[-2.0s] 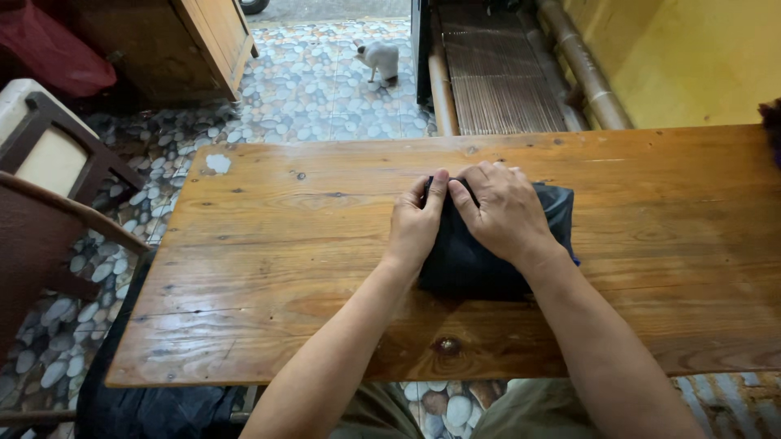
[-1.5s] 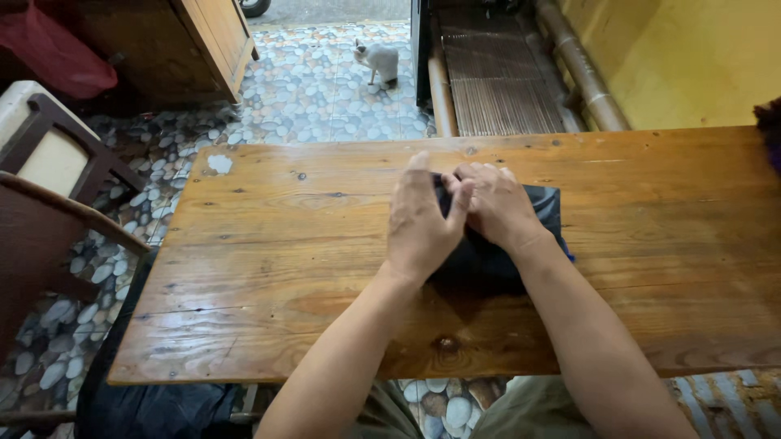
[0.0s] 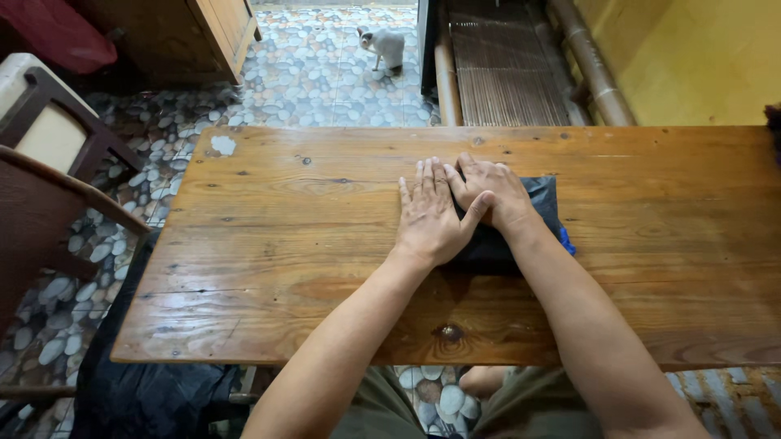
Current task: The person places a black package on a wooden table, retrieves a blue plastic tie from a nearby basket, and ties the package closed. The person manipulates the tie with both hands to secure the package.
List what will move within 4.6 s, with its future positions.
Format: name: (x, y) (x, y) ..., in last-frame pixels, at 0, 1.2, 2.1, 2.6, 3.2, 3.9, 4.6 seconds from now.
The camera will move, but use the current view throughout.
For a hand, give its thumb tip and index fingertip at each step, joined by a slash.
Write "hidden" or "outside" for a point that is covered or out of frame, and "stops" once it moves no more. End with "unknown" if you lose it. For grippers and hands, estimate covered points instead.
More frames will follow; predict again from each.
folded black fabric bundle: (494, 238) (490, 227) (459, 181) (451, 183) (455, 191) (471, 235) (465, 231)
left hand: (495, 198)/(442, 167) (466, 160)/(453, 180) (407, 140)/(402, 164) (397, 138)/(401, 153) (403, 140)/(404, 170) (435, 156)/(435, 179) (417, 165)/(416, 166)
right hand: (443, 168)/(459, 177) (466, 154)/(470, 162) (506, 126)/(503, 165) (484, 144)/(495, 171) (508, 138)/(505, 147) (439, 180)/(443, 157) (434, 181)/(445, 172)

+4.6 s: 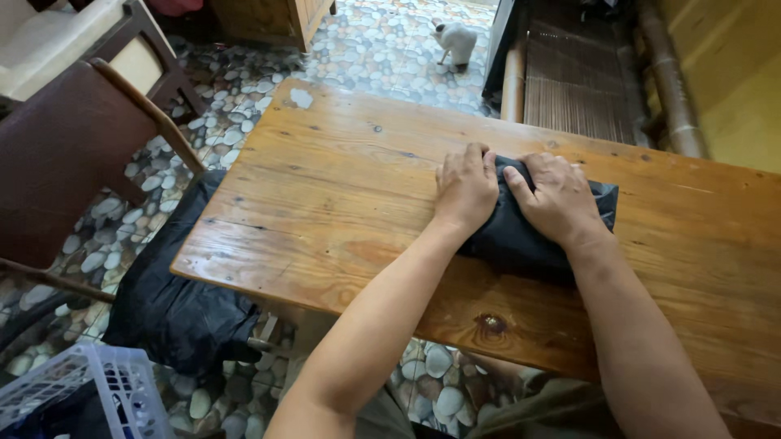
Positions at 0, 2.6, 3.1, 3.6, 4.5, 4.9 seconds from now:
folded black fabric bundle: (525, 228) hidden hidden (519, 231) (554, 228) (559, 231)
black pouch with blue zipper: hidden outside outside (40, 274) (335, 215) (376, 215)
left hand: (493, 151)/(488, 153) outside outside outside (436, 209)/(420, 156) (427, 143)/(422, 141)

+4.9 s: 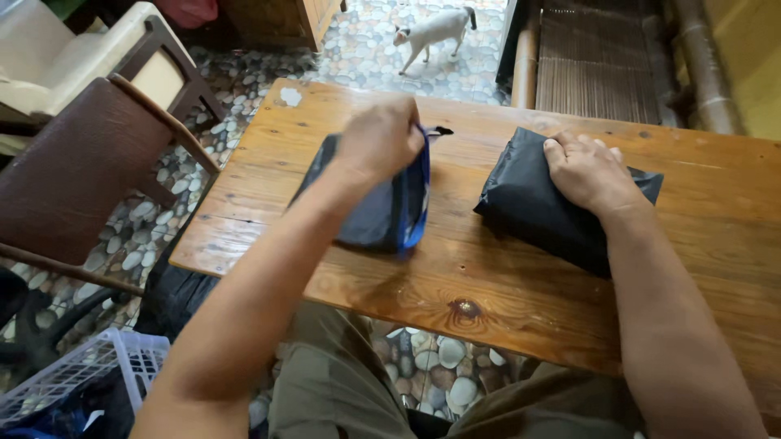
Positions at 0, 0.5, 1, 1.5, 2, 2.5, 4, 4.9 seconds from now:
folded black fabric bundle: (559, 205) (553, 206) (557, 208) (590, 225) (597, 239) (594, 195) (483, 189) (505, 216)
black pouch with blue zipper: (372, 201) (359, 118) (368, 191) (357, 169) (353, 160) (349, 166) (354, 55) (463, 59)
left hand: (414, 128)/(410, 126) (296, 182)/(288, 176) (334, 247)/(334, 195) (400, 207)/(407, 191) (424, 165)/(446, 154) (425, 117)/(419, 107) (453, 89)/(458, 79) (426, 143)/(339, 108)
right hand: (551, 143)/(548, 142) (542, 145)/(544, 143) (544, 146)/(549, 144) (565, 169)/(574, 165) (566, 184)/(585, 200) (591, 145)/(604, 141) (471, 155)/(496, 130) (555, 139)/(572, 109)

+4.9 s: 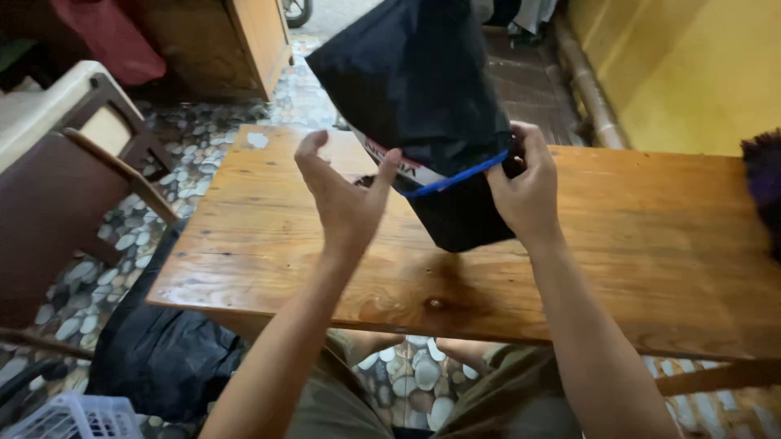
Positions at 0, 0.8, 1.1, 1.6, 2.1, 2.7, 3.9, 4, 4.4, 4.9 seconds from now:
folded black fabric bundle: (461, 216) (454, 237) hidden hidden hidden hidden hidden hidden hidden hidden
black pouch with blue zipper: (417, 95) (468, 133) (473, 180) (465, 201) (464, 215) (460, 206) (501, 180) (505, 205) (486, 216) (479, 210)
left hand: (395, 159)/(322, 133) (449, 213)/(422, 171) (447, 245)/(426, 205) (449, 241)/(430, 204) (439, 247)/(420, 221) (436, 233)/(419, 219) (466, 203)/(452, 163) (481, 190)/(488, 150) (461, 173)/(460, 168) (466, 159)/(462, 162)
right hand: (491, 153)/(501, 130) (497, 216)/(507, 184) (493, 238)/(497, 197) (484, 261)/(486, 221) (467, 249)/(479, 235) (470, 237)/(479, 226) (508, 166)/(502, 137) (505, 186)/(500, 169) (484, 198)/(476, 171) (482, 185)/(487, 155)

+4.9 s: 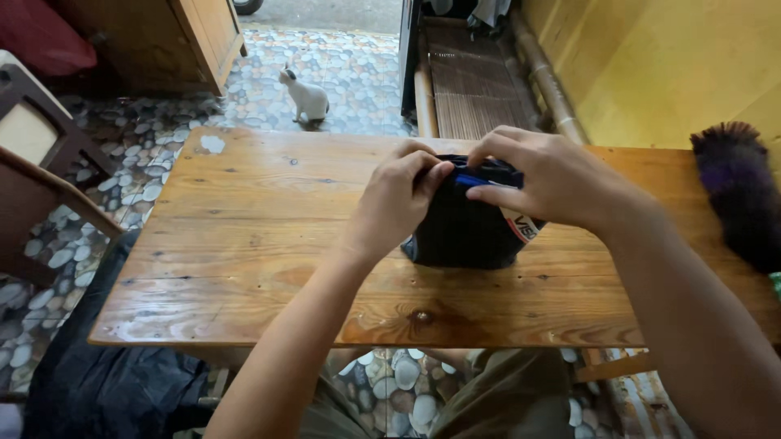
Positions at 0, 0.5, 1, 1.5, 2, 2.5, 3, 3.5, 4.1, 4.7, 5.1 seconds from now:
left hand: (451, 167)/(445, 169) (454, 183)/(434, 179) (450, 183)/(438, 180) (451, 188)/(442, 175) (461, 199)/(450, 180) (462, 192)/(447, 187) (460, 192)/(446, 196) (462, 192)/(446, 195) (463, 195)/(446, 200) (465, 197)/(451, 193) (456, 189)/(443, 195)
right hand: (470, 196)/(474, 162) (482, 204)/(477, 175) (473, 192)/(475, 183) (477, 191)/(465, 176) (475, 196)/(466, 181) (472, 195)/(461, 174) (486, 201)/(478, 162) (502, 213)/(490, 183) (500, 215)/(510, 206) (497, 208)/(498, 199) (494, 203)/(488, 190)

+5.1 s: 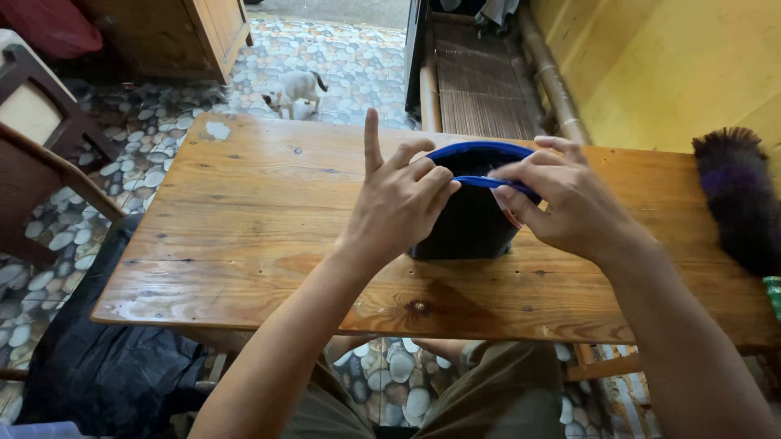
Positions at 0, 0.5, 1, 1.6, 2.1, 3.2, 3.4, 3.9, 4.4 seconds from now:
left hand: (459, 179)/(446, 185) (458, 186)/(448, 179) (454, 188)/(451, 176) (440, 197)/(428, 166) (441, 187)/(425, 179) (446, 183)/(439, 173) (439, 184)/(420, 137) (440, 182)/(427, 158) (438, 185)/(431, 175)
right hand: (496, 194)/(490, 182) (495, 191)/(498, 183) (493, 189)/(492, 177) (489, 188)/(490, 180) (488, 189)/(489, 181) (464, 183)/(470, 175) stops

